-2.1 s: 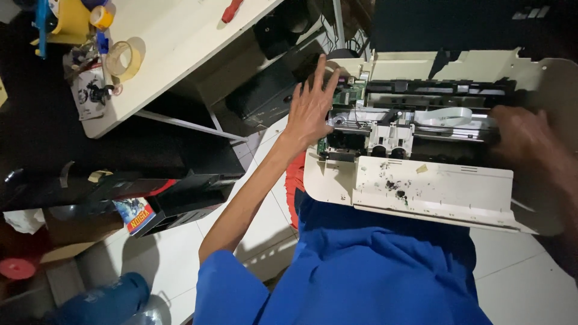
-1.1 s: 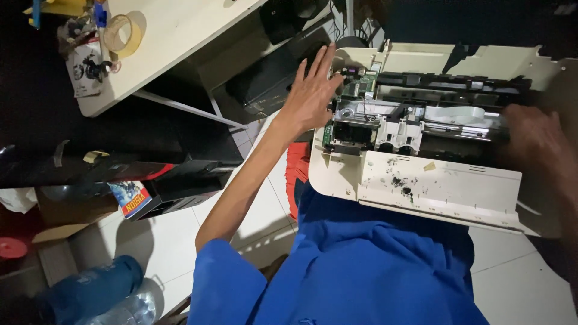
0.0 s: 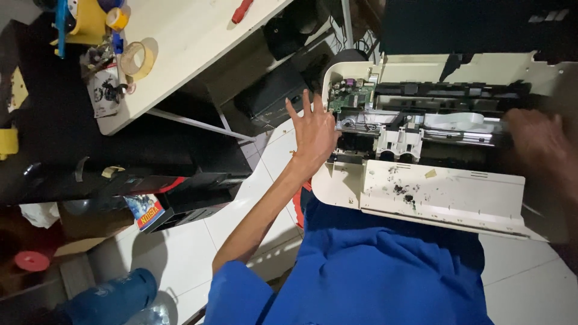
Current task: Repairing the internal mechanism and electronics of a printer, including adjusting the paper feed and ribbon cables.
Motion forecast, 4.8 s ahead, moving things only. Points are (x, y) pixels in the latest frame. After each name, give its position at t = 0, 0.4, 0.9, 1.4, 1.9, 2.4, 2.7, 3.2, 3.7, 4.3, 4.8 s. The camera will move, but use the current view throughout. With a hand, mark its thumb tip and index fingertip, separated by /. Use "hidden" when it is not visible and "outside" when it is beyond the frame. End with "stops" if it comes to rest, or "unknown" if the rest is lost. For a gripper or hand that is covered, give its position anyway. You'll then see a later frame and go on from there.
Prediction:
right hand: (505, 143)/(509, 131) (505, 154)/(507, 128) (503, 149)/(504, 131) (498, 147)/(499, 132) (507, 133)/(508, 127) (499, 138)/(505, 129) (508, 142)/(510, 124) (518, 140)/(516, 132) (505, 135)/(511, 141) (511, 143)/(511, 127) (508, 139)/(513, 147)

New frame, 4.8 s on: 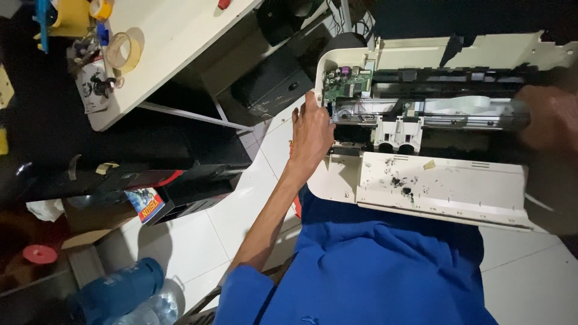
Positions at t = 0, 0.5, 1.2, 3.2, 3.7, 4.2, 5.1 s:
open beige printer body: (441, 136) (438, 137) (436, 139) (423, 137) (418, 136) (420, 135) (433, 134)
small red screwdriver: (224, 4) (224, 4) (224, 4) (224, 4) outside outside hidden
right hand: (511, 126)/(516, 134) (498, 118)/(508, 138) (498, 138)/(511, 146) (429, 62)/(433, 33) (384, 90)/(377, 81) (359, 36)/(361, 8) (347, 61)/(348, 54)

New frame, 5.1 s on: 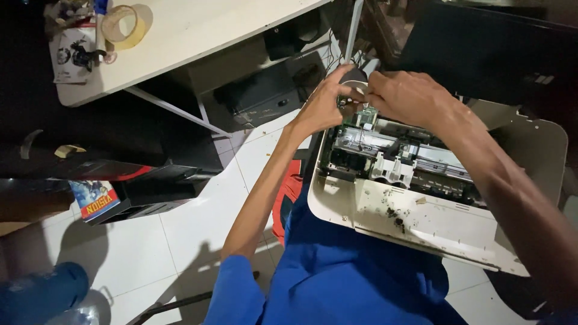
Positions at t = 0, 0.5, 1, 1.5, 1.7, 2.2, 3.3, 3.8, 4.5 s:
left hand: (358, 108)/(365, 102) (347, 112)/(358, 82) (357, 97)/(366, 80) (354, 95)/(364, 90) (354, 88)/(361, 90) (364, 111)/(366, 105) (351, 97)/(359, 101) (342, 91)/(352, 91) (343, 93)/(354, 91)
right hand: (369, 97)/(369, 91) (364, 96)/(366, 92) (361, 96)/(364, 95) (362, 100)/(367, 84) (365, 109)/(359, 96) (367, 108)/(371, 103) (367, 105)/(364, 99) (370, 103)/(362, 100) (364, 108)/(363, 100)

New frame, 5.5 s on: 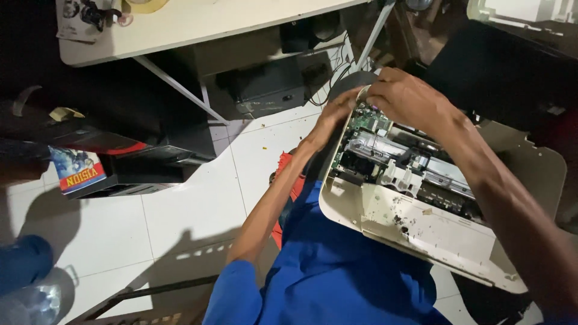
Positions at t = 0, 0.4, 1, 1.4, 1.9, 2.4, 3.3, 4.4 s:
left hand: (360, 107)/(366, 87) (355, 129)/(362, 90) (351, 138)/(362, 92) (351, 137)/(361, 91) (354, 134)/(360, 93) (354, 129)/(360, 89) (357, 126)/(370, 86) (374, 107)/(380, 91)
right hand: (371, 104)/(369, 98) (375, 107)/(373, 101) (367, 110)/(367, 108) (365, 112)/(368, 111) (358, 116)/(358, 111) (361, 113)/(368, 102) (374, 112)/(366, 101) (368, 103)/(372, 89)

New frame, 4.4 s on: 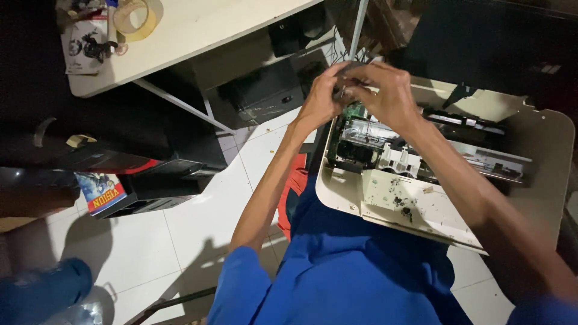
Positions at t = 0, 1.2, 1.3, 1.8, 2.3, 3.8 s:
left hand: (355, 94)/(359, 78) (356, 90)/(358, 70) (347, 94)/(353, 76) (353, 91)/(359, 80) (358, 102)/(348, 90) (358, 120)/(350, 92)
right hand: (346, 91)/(347, 76) (358, 84)/(346, 67) (349, 90)/(343, 72) (352, 88)/(346, 75) (388, 63)/(381, 46) (387, 118)/(402, 112)

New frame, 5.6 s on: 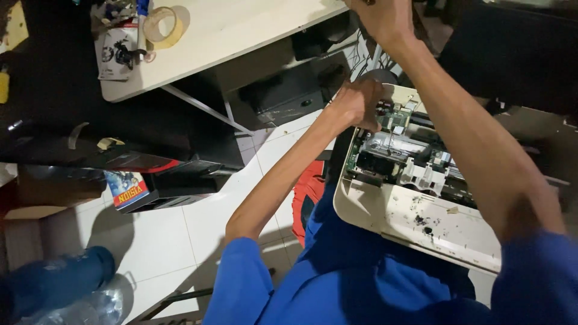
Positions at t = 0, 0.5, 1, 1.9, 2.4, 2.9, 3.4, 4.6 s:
metal carriage rail assembly with cartridge holder: (446, 162) (447, 161) (454, 160) (460, 167) (460, 165) (461, 161) stops
left hand: (384, 132)/(380, 91) (381, 128)/(375, 100) (374, 129)/(377, 98) (374, 129)/(368, 106) (374, 129)/(372, 98) (375, 129)/(371, 100) (375, 128)/(369, 104) (376, 128)/(374, 96)

